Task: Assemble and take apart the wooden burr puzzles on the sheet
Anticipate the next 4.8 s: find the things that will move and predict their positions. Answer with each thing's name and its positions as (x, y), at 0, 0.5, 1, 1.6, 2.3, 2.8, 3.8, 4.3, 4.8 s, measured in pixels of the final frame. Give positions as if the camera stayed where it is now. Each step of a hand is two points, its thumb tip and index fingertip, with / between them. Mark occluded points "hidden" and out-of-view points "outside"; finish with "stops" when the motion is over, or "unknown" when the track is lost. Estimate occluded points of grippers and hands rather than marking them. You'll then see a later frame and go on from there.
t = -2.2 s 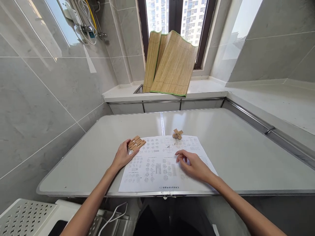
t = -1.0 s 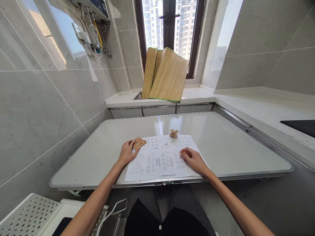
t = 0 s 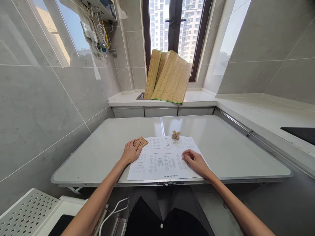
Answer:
small light wooden burr puzzle: (176, 135) (176, 135) (176, 135) (176, 135) (176, 135) (176, 135) (161, 147) (163, 160) (164, 153)
flat notched wooden piece: (140, 139) (140, 139) (140, 138) (152, 148) (148, 145) (140, 138) stops
flat notched wooden piece: (142, 142) (142, 142) (142, 142) (153, 153) (150, 149) (142, 141) stops
flat wooden piece with oval slot: (144, 144) (144, 144) (143, 146) (153, 157) (152, 153) (143, 144) stops
left hand: (141, 147)/(141, 141) (141, 147)/(139, 141) (143, 142)/(140, 141) (152, 156)/(149, 153) (151, 151)/(146, 151) (144, 148)/(143, 144) (161, 152)/(163, 149) (164, 169)/(164, 154) (169, 161)/(166, 150)
right hand: (185, 156)/(183, 156) (185, 156)/(183, 157) (185, 156)/(183, 156) (185, 156)/(183, 157) (185, 156)/(183, 157) (185, 155)/(182, 156) (163, 149)/(164, 149) (167, 167)/(164, 170) (165, 159)/(167, 153)

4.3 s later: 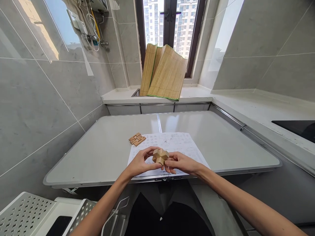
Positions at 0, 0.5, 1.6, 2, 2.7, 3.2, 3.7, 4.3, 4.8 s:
small light wooden burr puzzle: (160, 157) (162, 150) (150, 148) (156, 153) (162, 151) (161, 149) (161, 151) stops
left hand: (161, 166)/(162, 151) (167, 157)/(163, 146) (150, 143)/(152, 150) (157, 147)/(158, 156) (163, 146)/(163, 153) (160, 146)/(163, 148) (161, 146)/(162, 149) (162, 148)/(160, 150) (161, 149)/(159, 153)
right hand: (164, 163)/(161, 166) (162, 156)/(165, 150) (163, 160)/(162, 149) (159, 149)/(158, 149) (163, 153)/(163, 156) (163, 151)/(164, 150) (163, 153)/(164, 152) stops

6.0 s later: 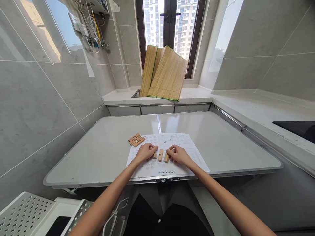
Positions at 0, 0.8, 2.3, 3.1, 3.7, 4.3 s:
small light wooden burr puzzle: (160, 155) (160, 156) (129, 150) stops
left hand: (159, 147)/(155, 152) (166, 164)/(165, 151) (125, 151)/(120, 149) (125, 153)/(119, 160) (127, 153)/(118, 160) (123, 152)/(115, 161)

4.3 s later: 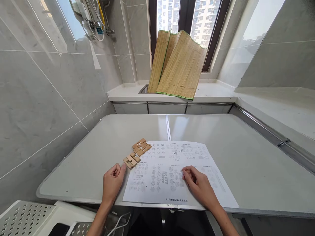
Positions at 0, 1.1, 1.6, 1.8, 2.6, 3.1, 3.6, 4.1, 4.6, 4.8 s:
flat notched wooden piece: (139, 144) (142, 142) (142, 139) (142, 139) (148, 141) (174, 158) (175, 157) (172, 157) (171, 155) (169, 152)
flat notched wooden piece: (141, 147) (144, 145) (143, 144) (143, 144) (148, 146) (173, 165) (176, 163) (172, 168) stops
flat wooden piece with oval slot: (144, 150) (145, 150) (144, 148) (144, 149) (148, 151) (173, 172) (173, 170) (176, 175) (177, 176) (178, 178)
left hand: (125, 166)/(115, 178) (145, 149)/(140, 149) (145, 147)/(140, 144) (144, 146)/(140, 145) (146, 150)/(145, 147) (170, 170)/(170, 162) (175, 160)/(170, 160) (171, 157)/(163, 160) (173, 160)/(164, 161) (170, 155)/(163, 160)
right hand: (183, 172)/(182, 176) (184, 170)/(182, 175) (183, 167)/(181, 172) (183, 167)/(181, 172) (182, 167)/(181, 172) (183, 167)/(182, 171) (184, 167)/(182, 171) (180, 172)/(180, 168) (176, 180)/(180, 172) (176, 181)/(180, 177)

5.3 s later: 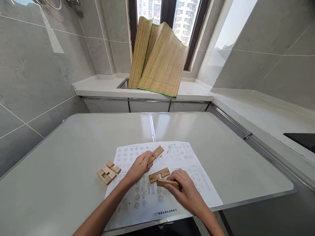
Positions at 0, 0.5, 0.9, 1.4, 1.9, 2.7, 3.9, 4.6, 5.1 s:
flat notched wooden piece: (156, 153) (155, 158) (155, 158) (152, 161) stops
flat notched wooden piece: (159, 174) (159, 174) (159, 174) (163, 174) (172, 168) (172, 171) stops
flat wooden piece with oval slot: (168, 184) (175, 176) (175, 175) (179, 167) (180, 164) (178, 166) stops
left hand: (153, 150)/(155, 160) (153, 156)/(151, 162) (152, 157)/(148, 162) (164, 177)/(159, 174) (169, 170)/(164, 180) (170, 171)/(167, 180) stops
right hand: (167, 183)/(169, 186) (173, 175)/(172, 179) (174, 175)/(172, 179) (181, 169)/(176, 169) (183, 168)/(177, 170) (179, 174)/(176, 158) (179, 176)/(175, 159) (177, 176)/(175, 159) (180, 175)/(176, 159)

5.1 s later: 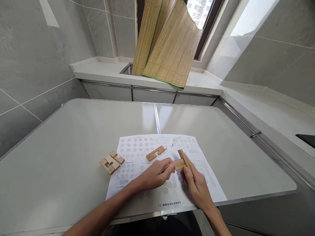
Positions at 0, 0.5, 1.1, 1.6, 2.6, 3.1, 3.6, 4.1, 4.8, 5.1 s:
flat wooden piece with oval slot: (185, 161) (183, 162) (182, 162) (182, 161) (178, 164) (179, 163) (181, 166) stops
right hand: (187, 168)/(182, 153) (183, 170)/(181, 152) (183, 171)/(179, 155) (183, 170)/(180, 153) (180, 173)/(176, 155) stops

